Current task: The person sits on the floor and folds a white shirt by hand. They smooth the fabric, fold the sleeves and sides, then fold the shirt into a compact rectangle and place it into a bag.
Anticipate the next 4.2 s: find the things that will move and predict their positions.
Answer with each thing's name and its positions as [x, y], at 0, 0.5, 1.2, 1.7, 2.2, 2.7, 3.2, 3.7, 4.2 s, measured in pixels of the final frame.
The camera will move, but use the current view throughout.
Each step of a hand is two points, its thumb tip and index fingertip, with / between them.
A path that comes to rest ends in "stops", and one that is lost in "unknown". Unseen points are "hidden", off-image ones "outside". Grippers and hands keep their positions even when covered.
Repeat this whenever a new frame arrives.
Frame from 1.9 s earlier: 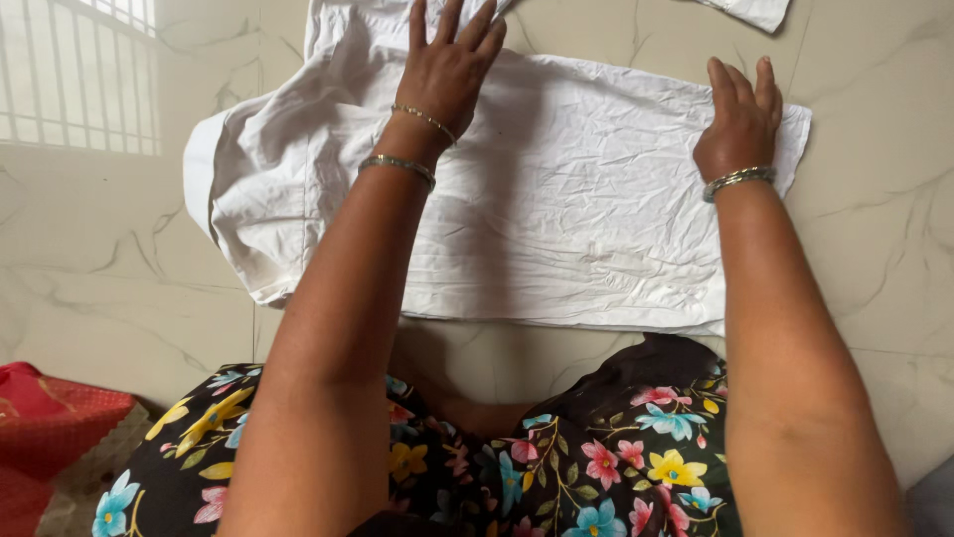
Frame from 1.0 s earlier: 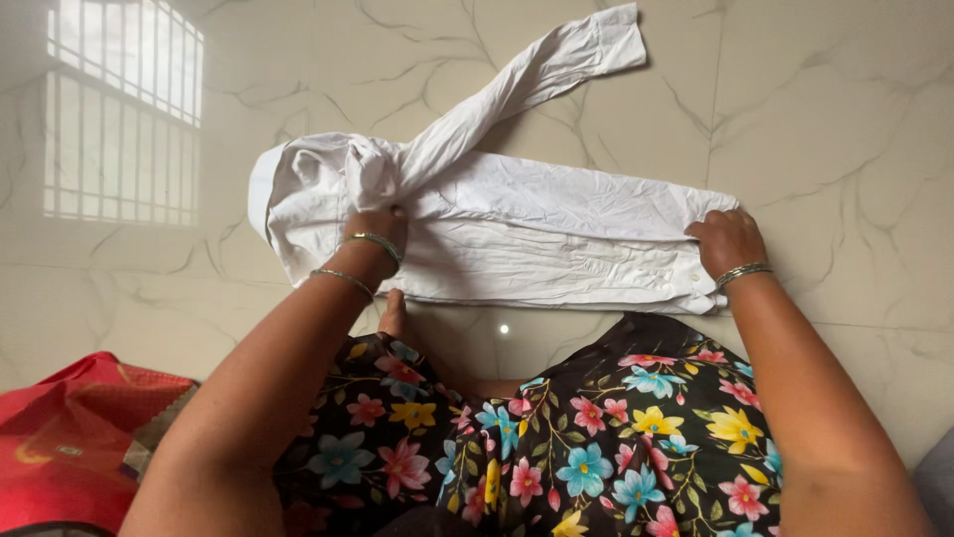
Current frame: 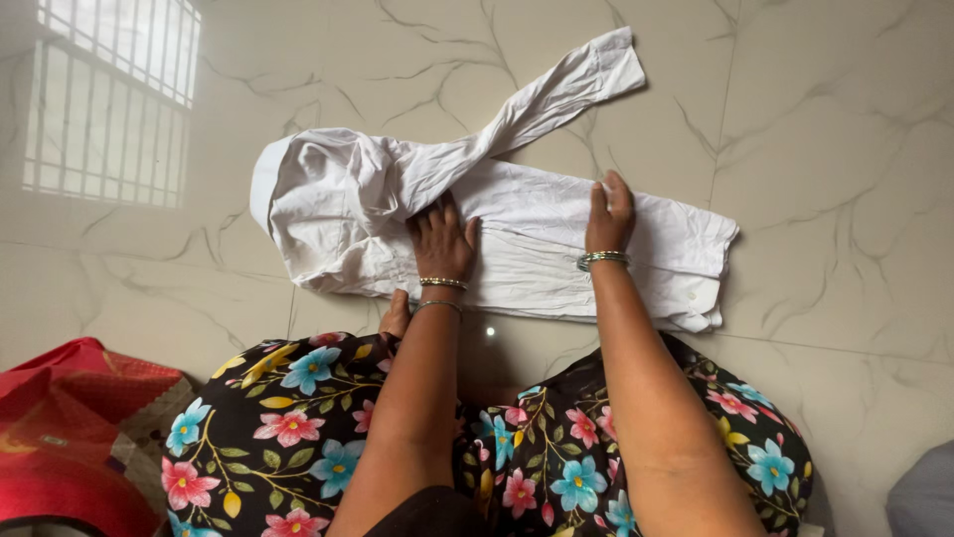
white collared shirt: [492, 231] [500, 228] [500, 225] [512, 242] [523, 244] [522, 237] [515, 233] [524, 234] [514, 234]
left hand: [478, 223]/[444, 198] [485, 222]/[451, 194] [469, 247]/[467, 234] [444, 214]/[467, 182] [419, 204]/[420, 193] [388, 182]/[399, 152] [421, 166]/[402, 122] [391, 136]/[392, 139] [395, 146]/[383, 146]
right hand: [596, 186]/[610, 173] [540, 73]/[543, 65] [629, 249]/[637, 229] [599, 345]/[573, 338] [728, 302]/[720, 281] [761, 260]/[764, 236] [751, 250]/[745, 247] [781, 255]/[778, 234] [754, 247]/[745, 251]

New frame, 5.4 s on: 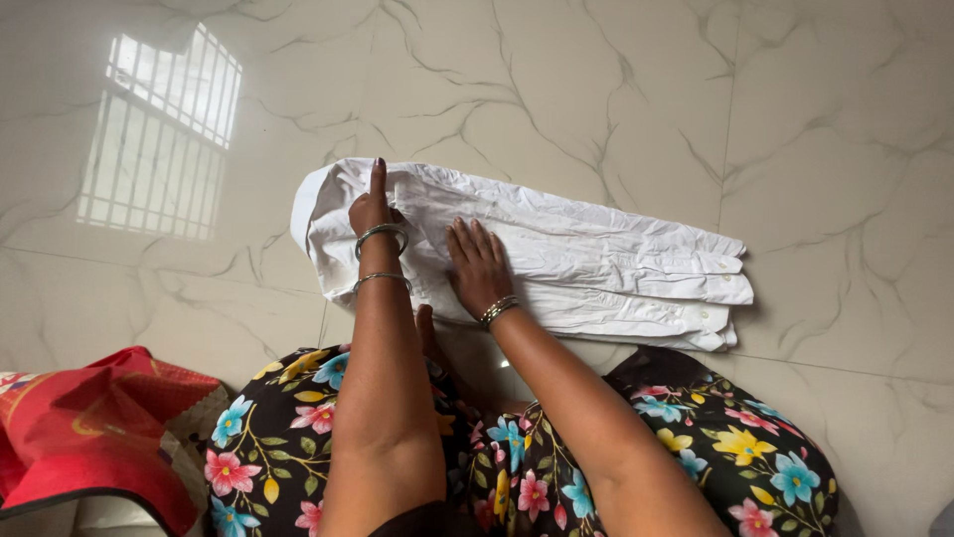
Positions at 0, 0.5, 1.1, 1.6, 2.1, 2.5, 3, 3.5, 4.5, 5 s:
left hand: [384, 167]/[389, 204] [353, 158]/[334, 152] [470, 207]/[428, 179] [380, 162]/[336, 143] [554, 248]/[540, 211] [432, 200]/[394, 177] [529, 250]/[512, 213] [518, 246]/[494, 211] [515, 245]/[489, 212] [441, 217]/[428, 212]
right hand: [452, 269]/[451, 228] [440, 284]/[445, 238] [551, 252]/[581, 223] [549, 248]/[577, 218] [553, 247]/[577, 216] [551, 246]/[574, 216] [550, 247]/[568, 211] [585, 241]/[617, 209] [636, 224]/[663, 196] [639, 233]/[646, 229]

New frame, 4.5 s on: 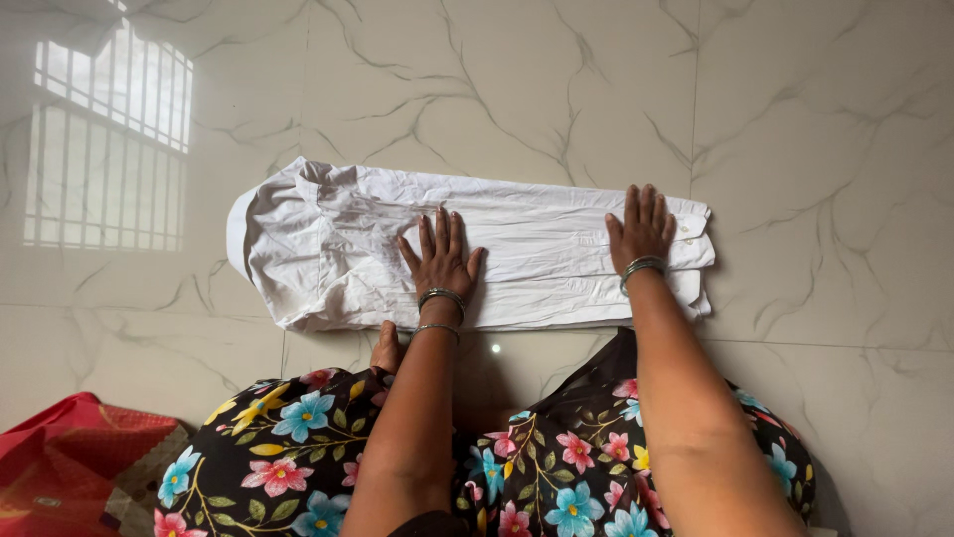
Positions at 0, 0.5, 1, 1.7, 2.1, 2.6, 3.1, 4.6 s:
left hand: [481, 248]/[452, 214] [400, 223]/[386, 218] [392, 183]/[379, 181] [493, 210]/[453, 178] [436, 212]/[396, 183] [507, 253]/[483, 210] [556, 287]/[541, 240] [540, 244]/[566, 236]
right hand: [608, 216]/[634, 185] [612, 225]/[619, 221] [623, 204]/[629, 201] [561, 206]/[583, 166] [608, 220]/[652, 197] [569, 237]/[601, 205] [619, 291]/[629, 254] [653, 253]/[672, 223]

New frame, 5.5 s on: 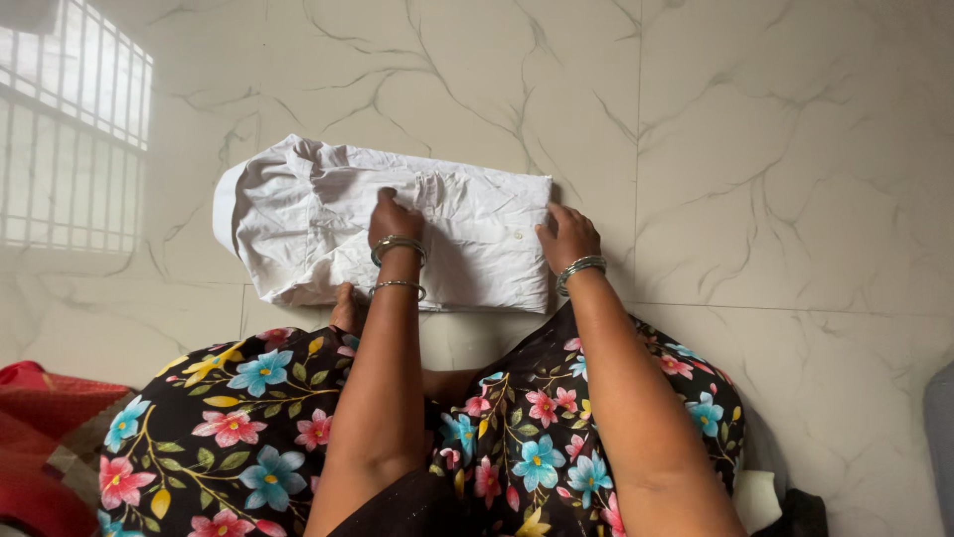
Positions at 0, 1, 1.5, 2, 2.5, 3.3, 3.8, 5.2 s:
white collared shirt: [388, 227] [390, 230] [391, 228] [387, 226] [378, 227] [434, 225] [440, 224] [492, 209]
left hand: [420, 215]/[399, 195] [523, 238]/[501, 197] [422, 200]/[387, 169] [441, 237]/[421, 202] [459, 246]/[445, 205] [479, 262]/[459, 218] [482, 257]/[463, 217] [521, 239]/[508, 205]
right hand: [537, 228]/[551, 202] [498, 213]/[518, 175] [494, 217]/[516, 180] [471, 239]/[480, 202] [449, 241]/[456, 205] [567, 212]/[601, 196] [471, 206]/[484, 171] [575, 167]/[528, 159]

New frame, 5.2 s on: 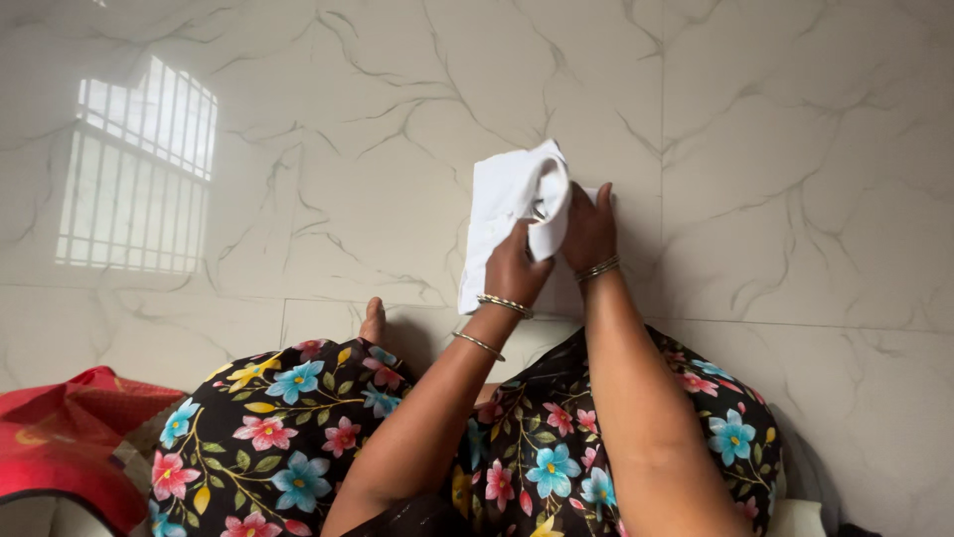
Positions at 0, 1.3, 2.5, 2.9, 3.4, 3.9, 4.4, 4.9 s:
white collared shirt: [519, 231] [541, 241] [502, 279] [515, 262] [492, 282] [501, 291] [499, 282] [492, 282]
left hand: [548, 259]/[534, 226] [527, 298]/[490, 236] [450, 247]/[443, 229] [458, 244]/[426, 223] [428, 276]/[409, 276] [440, 277]/[425, 264] [496, 280]/[465, 244] [493, 279]/[456, 242]
right hand: [600, 185]/[554, 181] [577, 233]/[604, 213] [557, 278]/[563, 255] [565, 246]/[605, 223] [529, 262]/[546, 231] [529, 275]/[547, 234] [530, 255]/[549, 214] [487, 267]/[510, 222]

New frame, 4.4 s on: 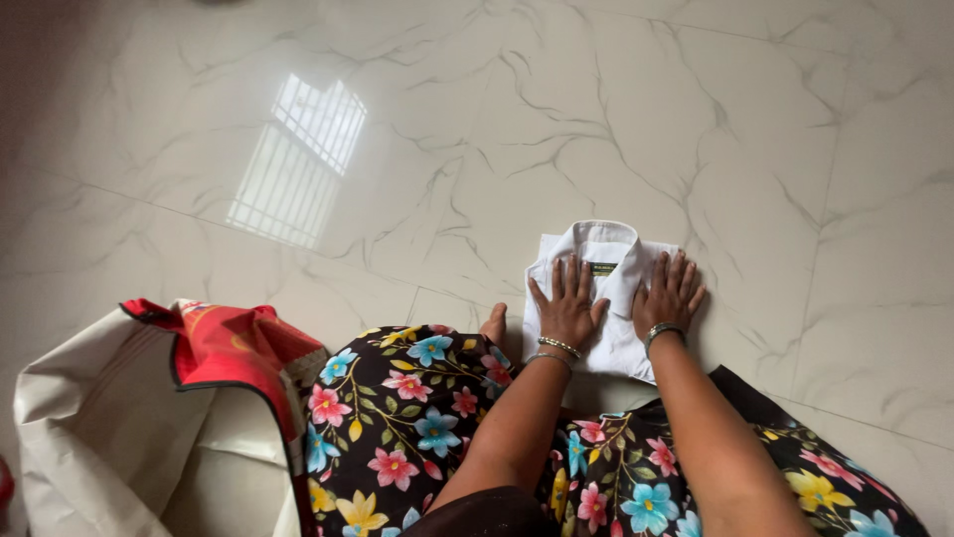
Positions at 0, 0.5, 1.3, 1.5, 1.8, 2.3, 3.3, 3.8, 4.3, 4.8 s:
white collared shirt: [607, 303] [603, 301] [599, 303] [598, 301] [593, 302] [600, 300] [600, 296] [600, 300] [611, 314] [615, 320]
left hand: [607, 300]/[585, 262] [604, 298]/[578, 258] [602, 283]/[565, 252] [613, 301]/[585, 263] [603, 293]/[561, 262] [605, 293]/[571, 257] [607, 288]/[576, 252] [591, 298]/[544, 265] [575, 292]/[553, 310] [587, 275]/[580, 270]
right hand: [640, 286]/[667, 252] [601, 286]/[631, 251] [629, 278]/[662, 252] [632, 278]/[666, 254] [646, 264]/[692, 248] [609, 267]/[647, 233] [610, 259]/[654, 232] [639, 335]/[685, 311] [656, 325]/[688, 323] [673, 298]/[676, 285]

